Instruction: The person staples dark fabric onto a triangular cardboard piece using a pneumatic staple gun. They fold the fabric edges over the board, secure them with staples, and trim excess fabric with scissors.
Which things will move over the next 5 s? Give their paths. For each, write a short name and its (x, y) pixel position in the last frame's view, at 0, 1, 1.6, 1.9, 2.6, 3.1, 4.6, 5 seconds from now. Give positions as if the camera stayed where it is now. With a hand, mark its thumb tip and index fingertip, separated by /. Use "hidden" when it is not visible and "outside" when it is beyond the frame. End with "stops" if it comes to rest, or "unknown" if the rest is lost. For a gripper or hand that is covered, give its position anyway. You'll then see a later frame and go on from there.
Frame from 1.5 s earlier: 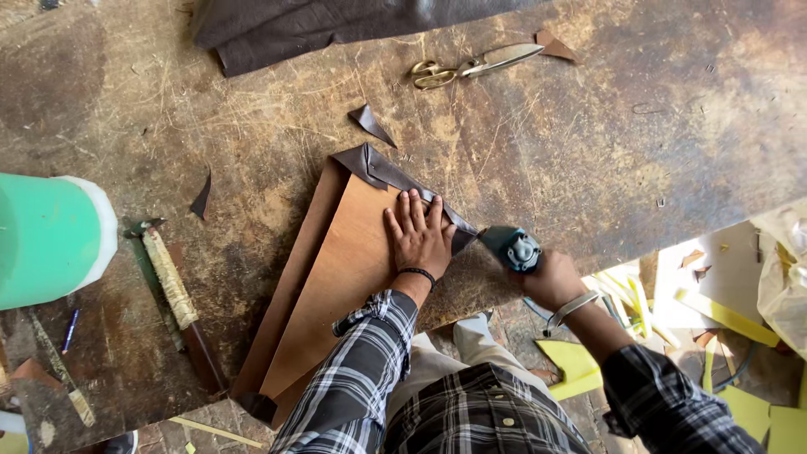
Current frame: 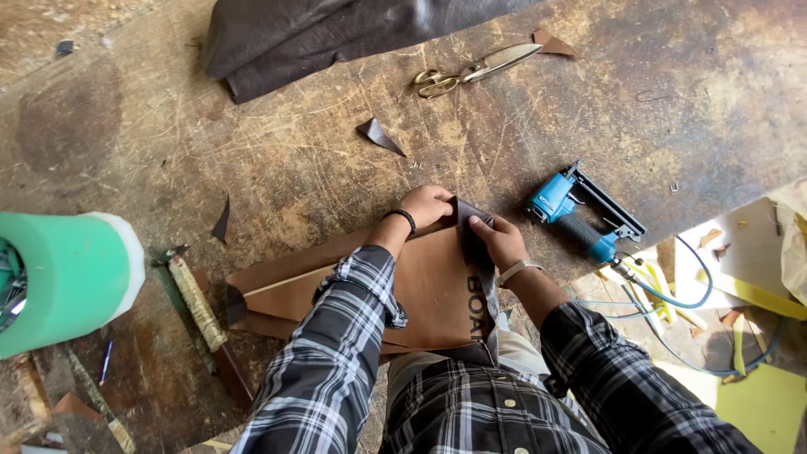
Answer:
tapered board covered in dark fabric: (391, 288) (357, 269) (355, 274) (352, 278) (345, 285) (386, 242) (390, 282) (393, 288)
blue pneumatic staple gun: (583, 217) (575, 187) (518, 245) (506, 249) (554, 195) (579, 194) (663, 182) (663, 182)
left hand: (448, 210)/(451, 198) (474, 254)/(478, 236) (469, 258)/(468, 240) (465, 257)/(465, 239) (485, 267)/(458, 224) (415, 356)/(413, 360) (534, 251)/(505, 206) (522, 256)/(512, 217)
right hand: (473, 219)/(471, 227) (544, 216)/(588, 165) (502, 252)/(518, 256) (493, 252)/(513, 254) (541, 209)/(556, 179) (556, 219)/(563, 177) (533, 267)/(537, 286) (527, 253)/(532, 268)

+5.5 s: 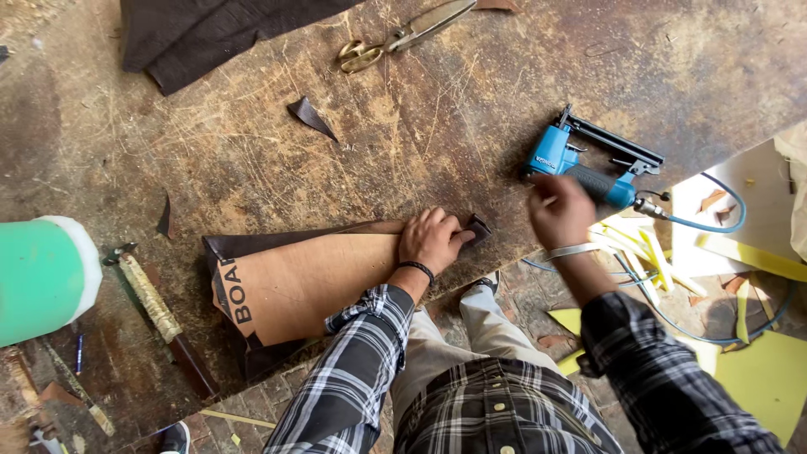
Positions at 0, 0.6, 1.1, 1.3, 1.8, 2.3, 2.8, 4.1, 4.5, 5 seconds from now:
tapered board covered in dark fabric: (334, 280) (324, 277) (324, 277) (325, 276) (328, 272) (326, 280) (318, 286) (354, 265) (361, 272) (362, 270)
blue pneumatic staple gun: (590, 161) (530, 253) (517, 270) (513, 268) (547, 238) (547, 169) (529, 184) stops
large brass-handled scissors: (398, 38) (398, 38) (398, 38) (398, 38) (398, 38) (398, 38) (398, 38) (593, 200) (567, 190) (558, 184)
left hand: (470, 232)/(451, 229) (468, 230)/(454, 228) (469, 230)/(454, 228) (468, 228)/(452, 228) (466, 227)/(452, 218) (469, 247)/(456, 241) (451, 237)/(445, 234) (490, 192)/(487, 191) (498, 203)/(496, 205) (501, 202)/(500, 205)
right hand: (532, 188)/(532, 175) (523, 274)/(530, 270) (507, 292)/(519, 301) (504, 294)/(514, 302) (533, 258)/(548, 242) (527, 194)/(518, 159) (372, 85)/(374, 56) (618, 241)/(634, 215) (601, 208)/(606, 180) (602, 182)/(610, 164)

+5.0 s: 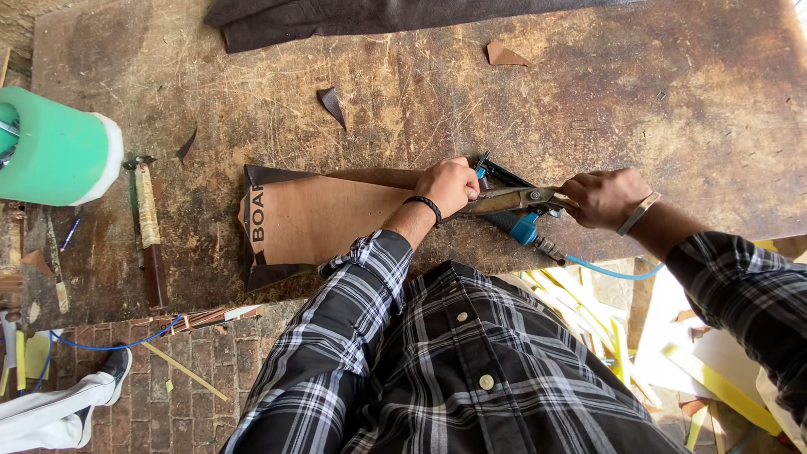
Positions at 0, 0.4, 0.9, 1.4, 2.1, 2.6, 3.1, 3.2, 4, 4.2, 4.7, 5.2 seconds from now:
tapered board covered in dark fabric: (343, 218) (338, 216) (345, 213) (324, 197) (300, 206) (293, 218) (290, 214) (287, 216) (283, 220) (280, 217) (280, 217) (283, 212)
blue pneumatic staple gun: (509, 208) (509, 208) (509, 208) (509, 208) (509, 208) (509, 208) (509, 208) (509, 208) (455, 188) (454, 185) (443, 189) (484, 178)
large brass-handled scissors: (530, 197) (511, 197) (509, 138) (436, 83) (428, 82) stops
small brown fabric scrap: hidden hidden (379, 140) (332, 68) stops
left hand: (475, 193)/(473, 195) (474, 192)/(473, 191) (364, 131)/(359, 125) (357, 155)/(353, 164) (400, 151)/(397, 157) (403, 155)/(405, 157) (397, 184)/(404, 177) (400, 194)/(406, 190) (408, 192)/(409, 184) (406, 192)/(409, 183) (407, 188)/(403, 186) (402, 184)/(401, 186)
right hand: (565, 201)/(575, 188) (536, 203)/(551, 191) (506, 173)/(531, 177) (437, 114)/(453, 106) (414, 167)/(412, 172) (409, 186)/(410, 199) (407, 194)/(415, 197) (419, 197)/(427, 197) (433, 181)/(445, 193) (432, 180)/(444, 196) (421, 185)/(439, 198) (461, 184)/(483, 178)

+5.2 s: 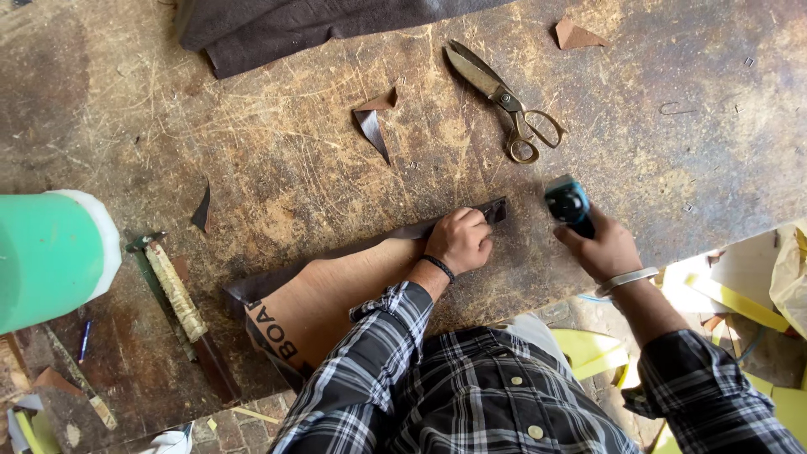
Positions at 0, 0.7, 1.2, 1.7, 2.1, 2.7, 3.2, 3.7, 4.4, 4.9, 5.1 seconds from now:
tapered board covered in dark fabric: (353, 288) (386, 300) (378, 283) (372, 278) (379, 277) (378, 277) (378, 279) (382, 271) (382, 271) (397, 246) (402, 252)
blue pneumatic staple gun: (574, 214) (580, 235) stops
large brass-handled scissors: (507, 101) (507, 101) (559, 142) (645, 214) (608, 215) (599, 225) (593, 238) (603, 233) (559, 206) (482, 131) (457, 120)
small brown fabric scrap: hidden hidden hidden hidden hidden hidden hidden (534, 230) (401, 278) (323, 307) (263, 332)
left hand: (485, 236)/(482, 236) (545, 260)/(549, 251) (535, 229)/(535, 228) (542, 222)/(535, 224) (557, 230)/(549, 231) (556, 233)/(550, 232) (555, 230)/(551, 229) (523, 208)/(518, 207) (440, 211)/(437, 209) (297, 296)/(297, 294) (257, 323)/(243, 329)
right hand: (559, 232)/(575, 217) (534, 169)/(532, 146) (565, 178)/(586, 172) (668, 224)/(668, 198) (633, 216)/(634, 187) (629, 216)/(633, 200) (606, 236)/(618, 213) (618, 247)/(624, 227) (564, 224)/(576, 212) (488, 161)/(512, 163) (473, 153)/(488, 142)

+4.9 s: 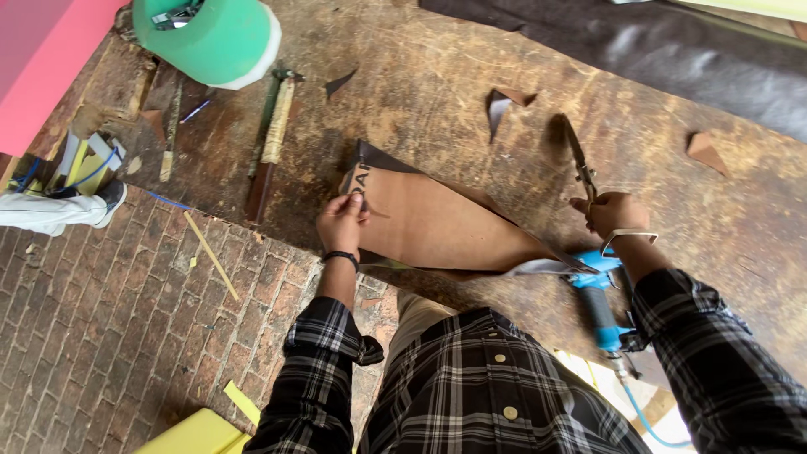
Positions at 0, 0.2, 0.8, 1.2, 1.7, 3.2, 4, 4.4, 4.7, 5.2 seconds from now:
tapered board covered in dark fabric: (448, 224) (447, 233) (450, 261) (474, 289) (481, 301) (524, 320) (521, 319) (531, 318) (535, 318) (528, 305)
blue pneumatic staple gun: (605, 295) (605, 295) (605, 295) (605, 295) (605, 295) (552, 202) (537, 239) (532, 214) (525, 217) (524, 220)
large brass-handled scissors: (584, 170) (571, 155) (563, 155) stops
small brown fabric scrap: (375, 212) (318, 203) (314, 205) stops
left hand: (356, 197)/(356, 196) (312, 197)/(297, 196) (387, 178)/(409, 199) (452, 185)/(491, 203) (491, 223)/(512, 210) (494, 240)/(511, 213) (477, 250)/(490, 226) (479, 257)/(498, 224) (470, 265)/(491, 218) (457, 252)/(479, 233)
right hand: (570, 201)/(587, 219) (560, 191)/(578, 191) (485, 283)/(519, 273) (446, 279)/(475, 222) (459, 289)/(480, 242) (541, 212)/(553, 220) (530, 257)/(541, 263) (526, 231)/(537, 237) (518, 236)/(531, 244) (512, 238)/(528, 246)

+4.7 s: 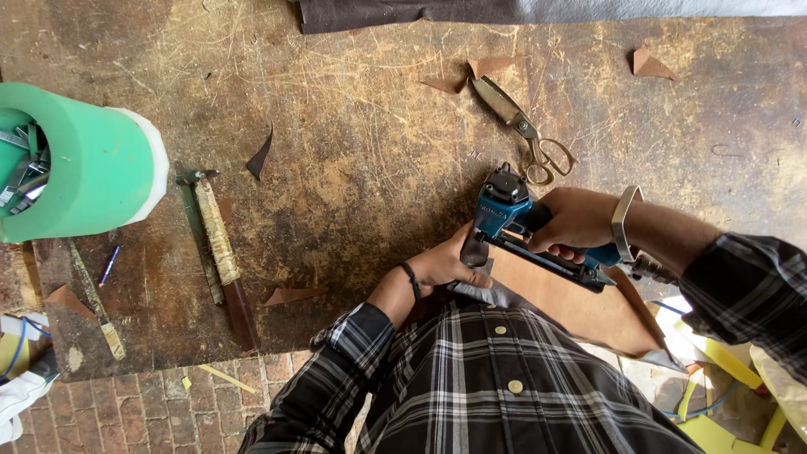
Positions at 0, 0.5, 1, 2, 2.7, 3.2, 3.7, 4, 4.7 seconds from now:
tapered board covered in dark fabric: (561, 296) (544, 282) (487, 215) (518, 221) (571, 243) (557, 244) (573, 254) (590, 244) (567, 242)
blue pneumatic staple gun: (532, 227) (533, 231) (569, 242) (705, 312) (758, 257) stops
left hand: (488, 285)/(481, 218) (465, 271)/(473, 235) (393, 227)/(396, 209) (588, 284)/(611, 244) (641, 259)/(645, 206) (620, 290)/(626, 257) (672, 259)/(638, 257) (678, 260)/(650, 250) (666, 229)/(635, 231)
right hand: (532, 247)/(547, 250) (527, 252)/(545, 253) (554, 262)/(568, 262) (687, 328)/(722, 305) (660, 267)/(654, 265) (632, 260)/(621, 265) (682, 259)/(660, 243) (731, 238)/(676, 203) (759, 249)/(689, 203)

